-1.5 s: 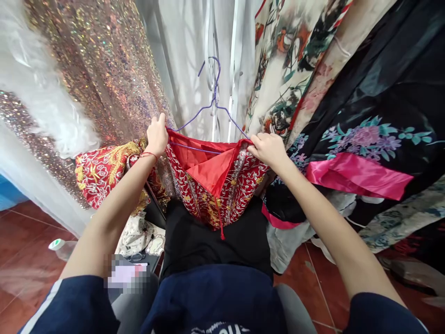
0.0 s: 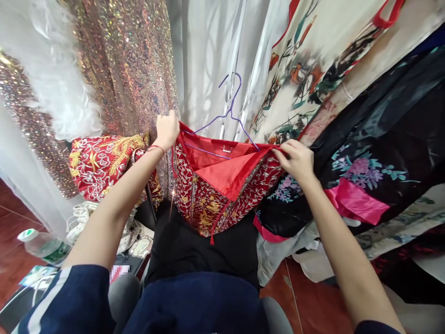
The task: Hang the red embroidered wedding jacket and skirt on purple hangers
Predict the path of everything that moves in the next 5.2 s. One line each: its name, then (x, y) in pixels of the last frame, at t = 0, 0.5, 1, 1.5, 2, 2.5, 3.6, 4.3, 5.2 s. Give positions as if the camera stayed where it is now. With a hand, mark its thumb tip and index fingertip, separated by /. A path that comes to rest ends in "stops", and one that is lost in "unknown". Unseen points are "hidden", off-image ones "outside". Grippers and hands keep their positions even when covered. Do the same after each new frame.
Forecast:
red embroidered skirt: (221, 186) (219, 187) (217, 184) (209, 183) (215, 182) (222, 182) (224, 182) (225, 181) (229, 179)
left hand: (180, 124)/(175, 122) (182, 131)/(184, 127) (183, 132)/(183, 132) (188, 130)/(187, 135) (198, 134)/(196, 143) (199, 145)/(199, 146) stops
right hand: (274, 150)/(276, 156) (256, 157)/(253, 144) (222, 156)/(218, 156) (202, 136)/(204, 139) (199, 131)/(200, 133) (207, 155)/(205, 151) (192, 184)/(192, 185) (195, 181)/(193, 187) (194, 175)/(193, 183)

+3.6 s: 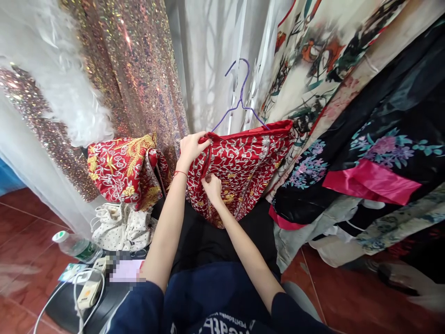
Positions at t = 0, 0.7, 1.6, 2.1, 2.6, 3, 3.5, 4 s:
left hand: (210, 140)/(208, 141) (211, 141)/(209, 143) (212, 140)/(210, 140) (203, 185)/(201, 179) (205, 186)/(204, 179) (208, 186)/(208, 183) (196, 140)/(192, 140) (191, 122)/(189, 131)
right hand: (204, 178)/(204, 180) (208, 175)/(206, 181) (208, 169)/(208, 177) (203, 170)/(205, 180) (201, 161)/(206, 175) (202, 140)/(208, 149) (247, 139)/(244, 143) (286, 134)/(282, 137)

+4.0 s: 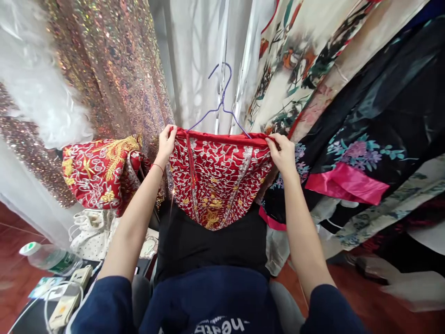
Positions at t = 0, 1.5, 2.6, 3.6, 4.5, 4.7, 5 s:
red embroidered skirt: (219, 176) (218, 176) (220, 170) (221, 166) (225, 168) (225, 167) (223, 161)
left hand: (177, 126)/(175, 134) (192, 152)/(192, 156) (190, 156)/(191, 161) (184, 159)/(181, 161) (184, 180)/(189, 191) (183, 178)/(184, 179) (188, 171)/(190, 169)
right hand: (268, 139)/(265, 142) (194, 149)/(194, 153) (192, 161)/(189, 163) (187, 159)/(187, 161) (194, 162)/(192, 163) (194, 161)/(190, 163) (190, 161)/(187, 165)

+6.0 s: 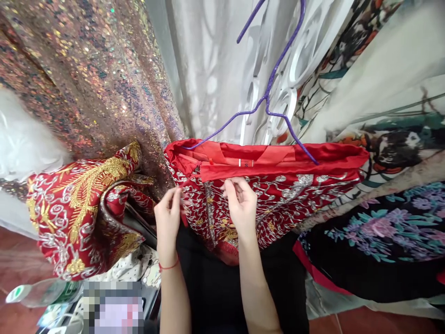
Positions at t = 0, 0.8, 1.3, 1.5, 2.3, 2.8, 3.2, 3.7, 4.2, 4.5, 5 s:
left hand: (182, 193)/(185, 192) (193, 172)/(195, 172) (189, 168)/(195, 168) (175, 157)/(178, 160) (210, 186)/(207, 184) (199, 173)/(200, 180) (195, 169)/(196, 177) (170, 154)/(171, 157) (192, 167)/(183, 157) (190, 166)/(187, 163) (193, 181)/(181, 160)
right hand: (226, 184)/(222, 188) (208, 183)/(206, 178) (214, 159)/(207, 160) (206, 175)/(201, 173) (202, 178)/(194, 179) (202, 171)/(197, 167) (207, 166)/(203, 168) (236, 154)/(231, 158) (215, 164)/(209, 147) (199, 161)/(193, 158) (209, 170)/(201, 159)

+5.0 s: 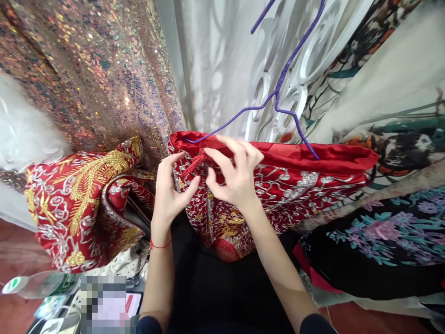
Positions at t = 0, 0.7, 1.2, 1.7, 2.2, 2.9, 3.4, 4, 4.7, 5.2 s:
red embroidered skirt: (263, 197) (262, 199) (263, 202) (264, 196) (262, 196) (265, 197) (263, 197) (260, 196) (253, 195) (249, 199)
left hand: (196, 177)/(185, 155) (197, 176)/(192, 165) (178, 162)/(178, 171) (172, 151)/(174, 159) (231, 184)/(238, 181) (199, 175)/(199, 172) (181, 164)/(182, 176) (175, 153)/(180, 162) (185, 136)/(186, 138) (193, 150)/(192, 153)
right hand: (213, 165)/(205, 154) (209, 182)/(215, 184) (230, 157)/(233, 189) (226, 160)/(239, 177) (209, 174)/(200, 163) (224, 170)/(224, 165) (232, 178)/(236, 183) (236, 165)/(240, 174) (258, 150)/(256, 148) (260, 156)/(263, 164)

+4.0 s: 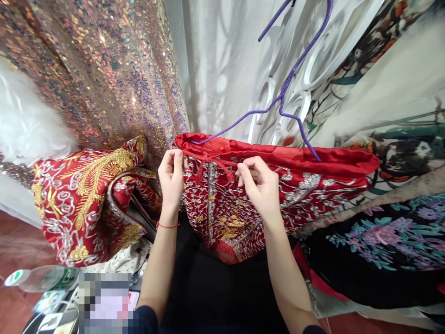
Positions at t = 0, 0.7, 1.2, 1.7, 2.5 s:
red embroidered skirt: (263, 197) (257, 197) (255, 202) (252, 205) (260, 203)
red and gold embroidered jacket: (92, 202) (92, 202) (92, 202) (68, 216) (47, 236)
left hand: (181, 153)/(184, 162) (191, 136)/(192, 139) (198, 150)/(196, 153) (127, 221)/(89, 207) (42, 302)/outside
right hand: (240, 166)/(243, 175) (261, 153)/(259, 151) (264, 158)/(266, 167) (259, 157)/(261, 159) (64, 188)/(59, 167)

